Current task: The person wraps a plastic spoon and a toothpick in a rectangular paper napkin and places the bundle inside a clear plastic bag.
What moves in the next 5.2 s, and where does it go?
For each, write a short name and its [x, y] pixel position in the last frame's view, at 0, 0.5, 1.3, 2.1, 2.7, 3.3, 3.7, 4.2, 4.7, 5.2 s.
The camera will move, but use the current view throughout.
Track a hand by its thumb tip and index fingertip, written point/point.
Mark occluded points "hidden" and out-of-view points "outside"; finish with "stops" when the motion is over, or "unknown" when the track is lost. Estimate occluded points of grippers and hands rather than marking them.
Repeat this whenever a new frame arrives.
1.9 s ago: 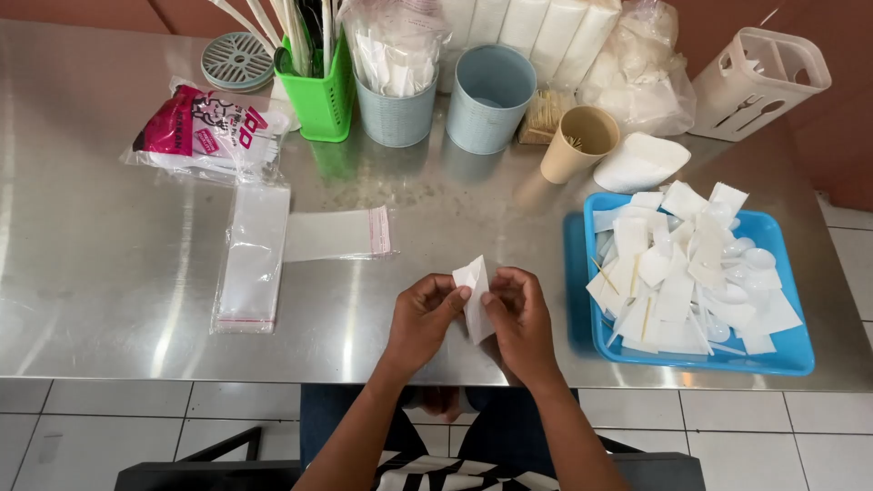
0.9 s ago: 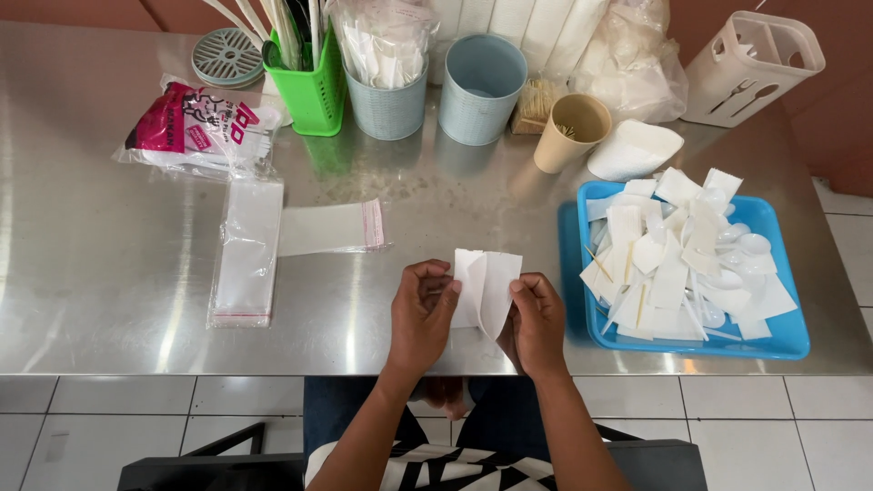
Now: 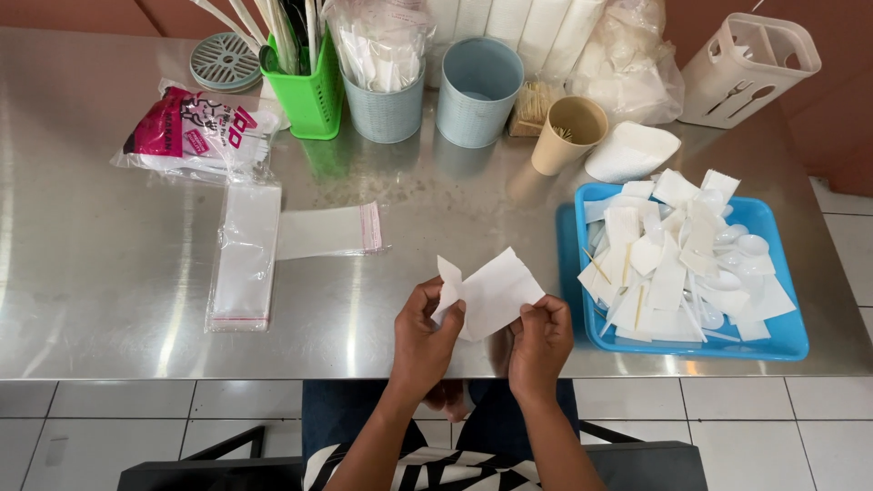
white paper napkin: [491, 293] [459, 299] [461, 312] [467, 296] [474, 283] [430, 282] [434, 284] [435, 289] [447, 305] [461, 315]
left hand: [462, 303]/[459, 299] [410, 287]/[420, 279] [393, 286]/[412, 273] [402, 286]/[419, 273] [403, 271]/[427, 259] [396, 266]/[427, 257] [412, 275]/[425, 263] [425, 286]/[417, 257] [454, 308]/[441, 283] [450, 301]/[448, 294]
right hand: [526, 303]/[534, 302] [516, 299]/[539, 270] [507, 335]/[530, 271] [523, 303]/[548, 271] [524, 286]/[554, 259] [480, 290]/[476, 257] [484, 294]/[491, 267] [465, 307]/[467, 277] [488, 307]/[481, 303] [483, 314]/[487, 274]

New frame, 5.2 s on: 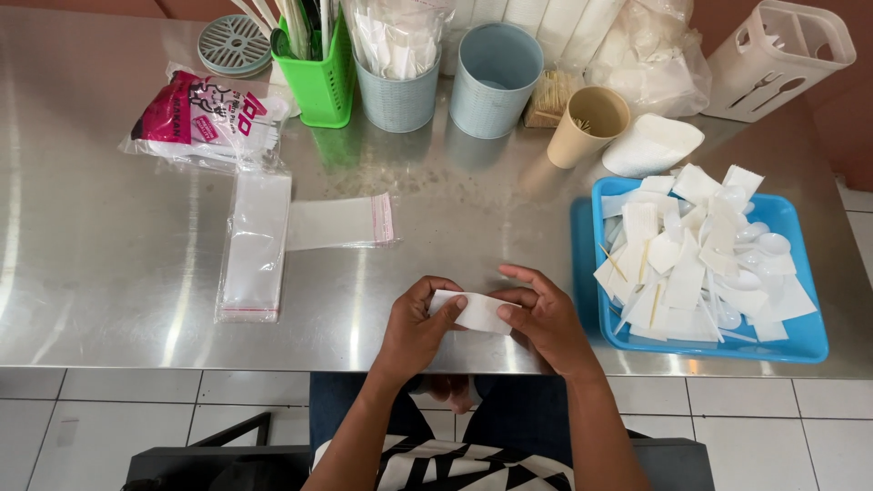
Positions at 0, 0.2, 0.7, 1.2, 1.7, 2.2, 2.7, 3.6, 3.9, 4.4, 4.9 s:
white paper napkin: [475, 311] [472, 308] [480, 291] [481, 288] [489, 284] [493, 279] [481, 277] [484, 287] [485, 285] [514, 284] [512, 307]
clear plastic bag: [340, 222] [340, 222] [340, 222] [344, 212] [344, 215] [341, 218] [373, 253] [425, 274] [441, 298] [441, 277] [436, 277]
left hand: [464, 297]/[462, 289] [463, 294]/[461, 285] [373, 235]/[373, 230] [348, 223]/[338, 222] [328, 215]/[326, 217] [279, 200]/[292, 213] [426, 280]/[428, 279] [460, 305]/[456, 282] [459, 283]/[461, 278] [453, 272]/[456, 279] [449, 271]/[456, 280]
right hand: [497, 310]/[501, 270] [496, 306]/[491, 296] [503, 297]/[502, 288] [505, 295]/[502, 288] [512, 290]/[507, 272] [520, 287]/[505, 273] [498, 285]/[489, 277] [500, 294]/[493, 289] [500, 297]/[497, 286] [521, 293]/[522, 283] [524, 324]/[531, 325]

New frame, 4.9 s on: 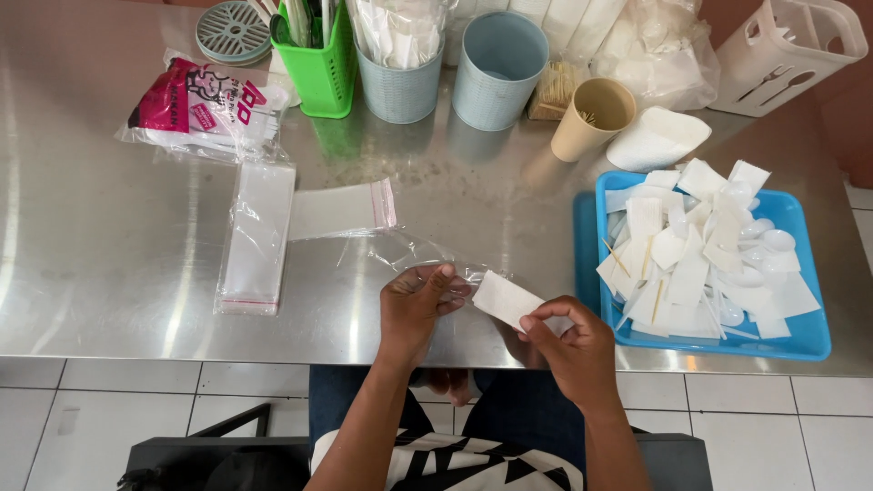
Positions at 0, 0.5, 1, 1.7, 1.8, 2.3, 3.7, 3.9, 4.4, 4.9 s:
white paper napkin: [513, 303] [516, 296] [491, 295] [494, 303] [495, 303] [492, 294] [473, 293] stops
left hand: [449, 265]/[456, 275] [446, 264]/[449, 267] [443, 261]/[447, 267] [465, 283]/[458, 276] [468, 285]/[461, 275] [457, 278]/[457, 267] [446, 280]/[452, 270] [451, 285]/[456, 271] [482, 314]/[444, 267] [470, 293]/[448, 261]
right hand: [524, 320]/[531, 321] [520, 311]/[533, 315] [504, 309]/[517, 311] [498, 307]/[508, 267] [499, 303]/[502, 288] [489, 298]/[500, 279] [485, 305]/[487, 289] [483, 303]/[487, 300] [484, 301]/[495, 301] [490, 302]/[499, 300]

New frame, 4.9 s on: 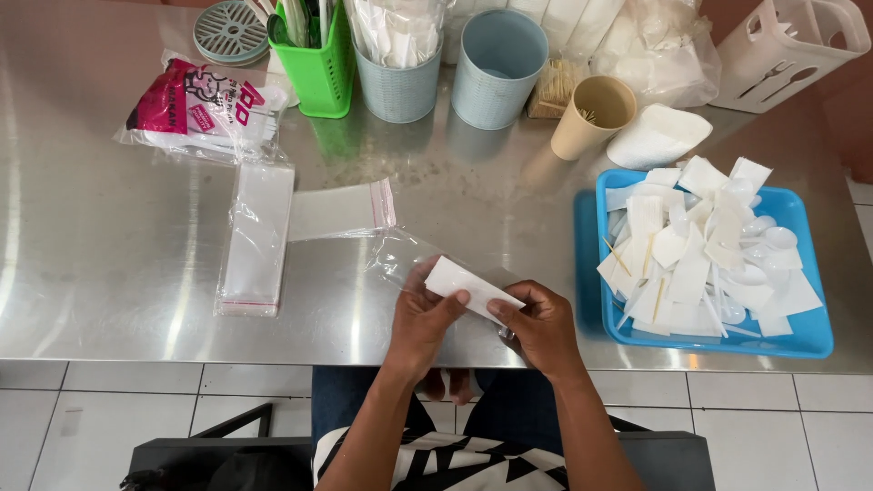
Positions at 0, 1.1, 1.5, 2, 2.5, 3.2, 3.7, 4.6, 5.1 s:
white paper napkin: [473, 291] [455, 293] [459, 293] [457, 288] [456, 288] [450, 282] [445, 280] [458, 279] [473, 334]
clear plastic bag: [445, 280] [444, 290] [446, 291] [452, 286] [452, 287] [447, 282] [443, 280] [459, 279] [477, 331]
white plastic spoon: hidden hidden hidden hidden [772, 276] [788, 263] [559, 300] [526, 276] [508, 277]
left hand: [470, 292]/[448, 261] [460, 299]/[460, 276] [466, 299]/[465, 277] [458, 291]/[466, 282] [459, 290]/[467, 289] [453, 284]/[465, 300] [446, 284]/[453, 269] [425, 290]/[441, 255] [485, 318]/[496, 289]
right hand: [490, 301]/[499, 299] [491, 303]/[506, 312] [495, 307]/[508, 322] [848, 426]/[820, 394] [764, 284]/[765, 263] [864, 287]/[848, 287] [596, 303]/[631, 288] [549, 270]/[591, 248] [511, 269]/[534, 197]

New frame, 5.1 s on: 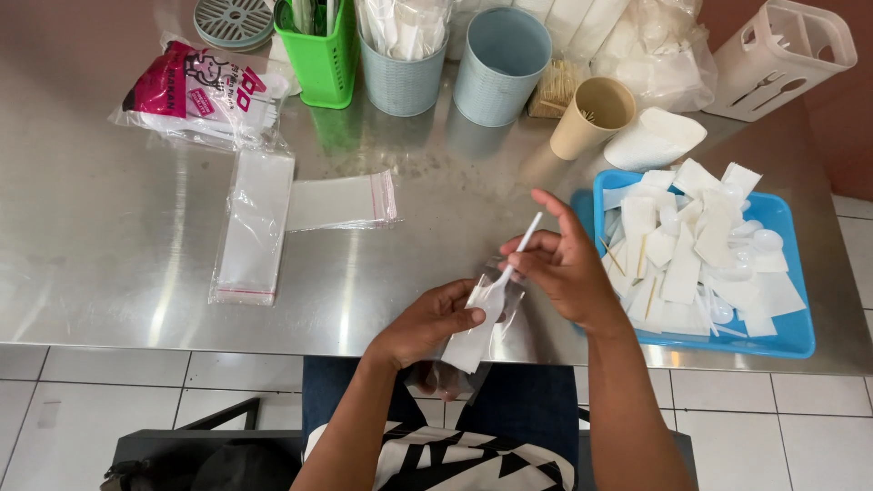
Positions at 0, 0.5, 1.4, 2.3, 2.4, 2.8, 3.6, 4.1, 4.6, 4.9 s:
clear plastic bag: [476, 325] [466, 323] [468, 329] [470, 307] stops
white plastic spoon: [509, 271] [478, 282] [466, 314] [465, 323] stops
wooden toothpick: [612, 258] [612, 258] [612, 258] [588, 253] [585, 253] [572, 250] [481, 248] [488, 234] [475, 268] [480, 264]
left hand: [485, 311]/[496, 284] [480, 292]/[491, 291] [477, 287]/[491, 278] [484, 308]/[493, 290] stops
right hand: [513, 264]/[537, 194] [477, 283]/[488, 221] [470, 284]/[468, 260] [597, 249]/[609, 248] [598, 251]/[607, 252] [591, 231]/[594, 226] [493, 227]/[496, 220] [503, 212]/[507, 206] [485, 247]/[484, 247] [489, 234]/[490, 242]

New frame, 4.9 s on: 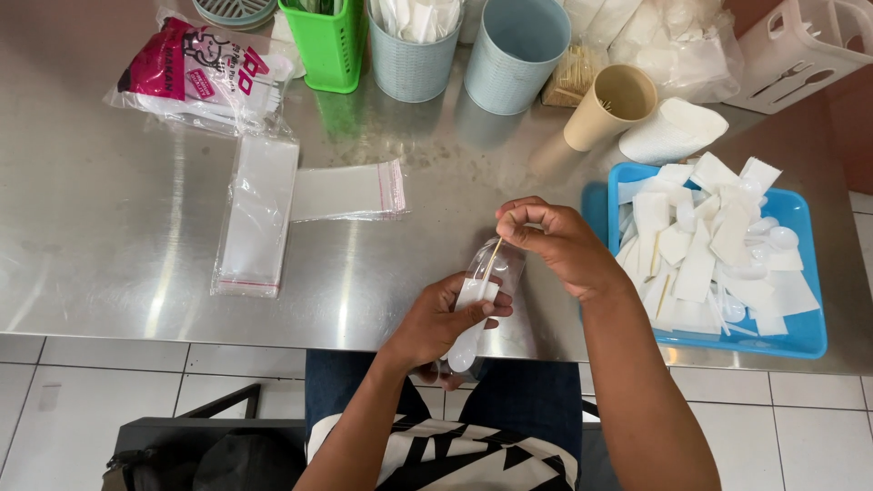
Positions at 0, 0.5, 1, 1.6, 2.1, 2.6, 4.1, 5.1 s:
white paper napkin: [471, 316] [471, 316] [467, 317] [475, 318] [479, 323] [478, 324] outside [521, 17]
clear plastic bag: [475, 307] [475, 307] [471, 304] [478, 310] [482, 316] [481, 317] outside [528, 7]
white plastic spoon: [472, 319] [472, 319] [470, 319] [481, 319] [482, 323] [482, 323] outside [526, 17]
wooden toothpick: [491, 261] [483, 279] [478, 274] [482, 288] [480, 294] [475, 295] outside hidden
left hand: [494, 303]/[502, 285] [493, 299]/[502, 286] [483, 282]/[496, 281] [481, 260]/[484, 253] [475, 253]/[485, 249] [480, 248]/[489, 256] [451, 248]/[475, 251] [458, 248]/[476, 256]
right hand: [501, 230]/[501, 238] [484, 253]/[483, 260] [500, 256]/[508, 221] [507, 259]/[503, 247] [511, 259]/[508, 246] [512, 262]/[507, 257] outside outside

